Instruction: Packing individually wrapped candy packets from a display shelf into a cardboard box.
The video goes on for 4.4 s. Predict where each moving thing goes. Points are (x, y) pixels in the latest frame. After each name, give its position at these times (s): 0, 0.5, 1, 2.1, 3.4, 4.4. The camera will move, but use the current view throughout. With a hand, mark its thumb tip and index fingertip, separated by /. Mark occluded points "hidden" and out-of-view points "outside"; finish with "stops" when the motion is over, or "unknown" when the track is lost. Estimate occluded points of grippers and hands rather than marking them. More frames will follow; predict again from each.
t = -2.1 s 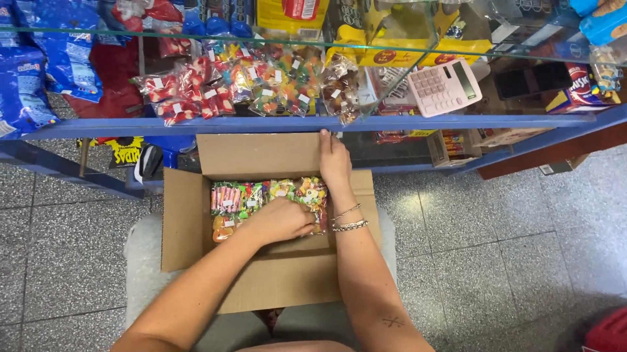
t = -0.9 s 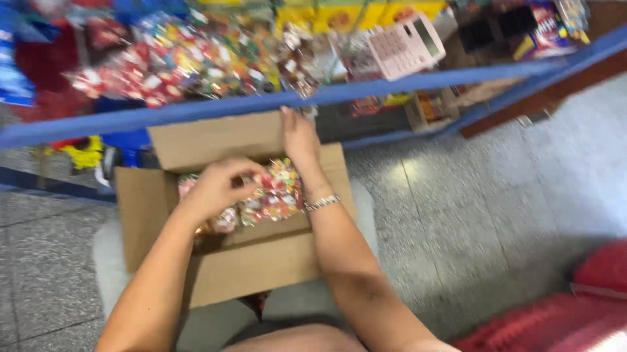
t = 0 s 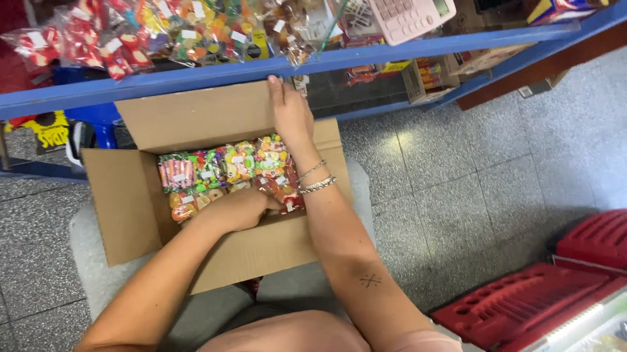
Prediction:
red and white candy packet: (124, 55) (127, 53) (234, 127) (260, 210) stops
left hand: (258, 212)/(277, 213) (154, 101)/(129, 52) (223, 134)/(232, 126) (231, 206)/(261, 202) (244, 204)/(245, 210) (261, 211)/(257, 210)

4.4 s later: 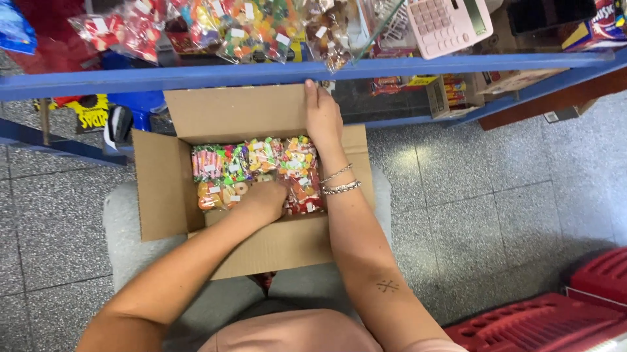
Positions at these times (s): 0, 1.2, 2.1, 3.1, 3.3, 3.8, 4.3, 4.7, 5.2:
red and white candy packet: (141, 33) (262, 138) (311, 194) (303, 188) stops
red and white candy packet: (100, 29) (100, 29) (100, 29) (114, 56) (118, 60) (280, 204) (270, 206) (258, 217) (258, 217)
left hand: (280, 208)/(275, 206) (264, 141)/(254, 126) (312, 207)/(304, 187) (125, 69)/(102, 38) (123, 69)/(113, 45) (274, 219)/(285, 201) (255, 207)/(272, 199) (181, 92)/(184, 87) (173, 50)/outside

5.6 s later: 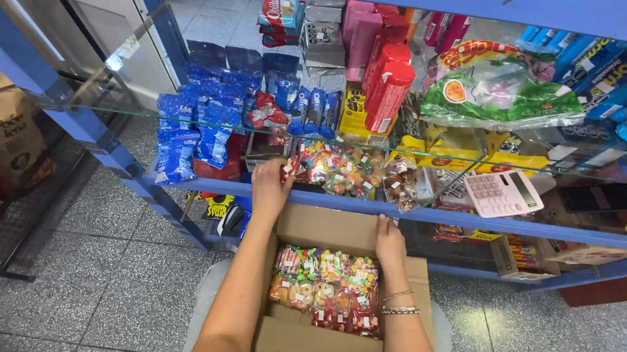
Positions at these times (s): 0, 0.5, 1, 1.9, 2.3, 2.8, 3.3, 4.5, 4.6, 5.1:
red and white candy packet: (291, 169) (338, 284) (336, 303) stops
red and white candy packet: (278, 138) (278, 138) (278, 138) (278, 138) (277, 146) (275, 156) (341, 248) (310, 313) (303, 314) (297, 318)
left hand: (292, 179)/(286, 164) (332, 295)/(349, 278) (328, 326)/(339, 296) (323, 212)/(327, 200) (288, 155)/(286, 136) (276, 167)/(271, 166) (338, 266)/(336, 240) (294, 320)/(301, 317) (283, 308)/(292, 319) (282, 306)/(291, 311)
right hand: (382, 214)/(384, 223) (381, 210)/(378, 215) (381, 216)/(374, 227) (377, 214)/(374, 226) (374, 213)/(371, 224) (376, 213)/(376, 223) (380, 216)/(376, 222) (382, 217)/(375, 228) stops

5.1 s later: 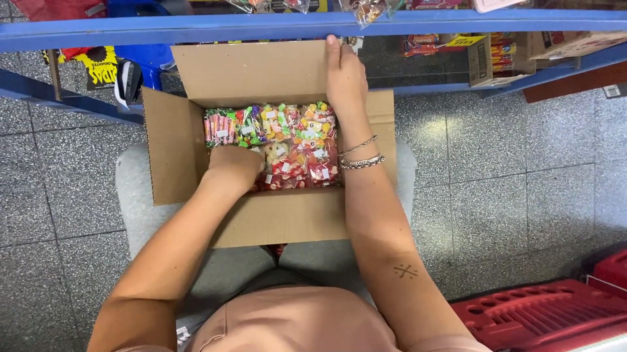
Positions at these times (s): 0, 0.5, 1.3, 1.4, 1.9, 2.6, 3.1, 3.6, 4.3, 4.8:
red and white candy packet: (251, 186) (241, 187) (225, 188) stops
left hand: (230, 178)/(245, 178) (228, 173)/(234, 181) (258, 90)/(260, 83) (235, 42)/(235, 21) (181, 25)/outside (258, 43)/outside (257, 49)/outside (255, 42)/outside (234, 30)/outside (183, 9)/outside

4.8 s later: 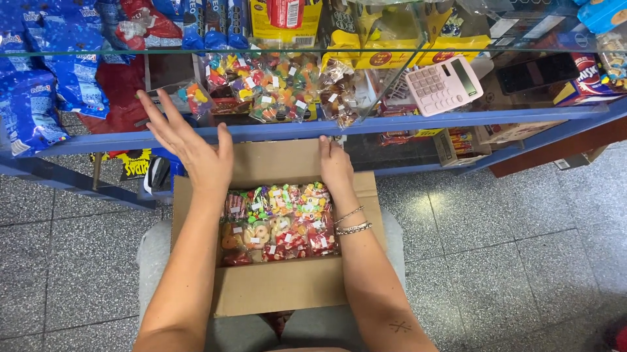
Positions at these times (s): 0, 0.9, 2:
multicolored gummy candy packet: (194, 98) (240, 142) (283, 224)
left hand: (222, 122)/(162, 91) (237, 139)/(237, 131) (269, 239)/(275, 242)

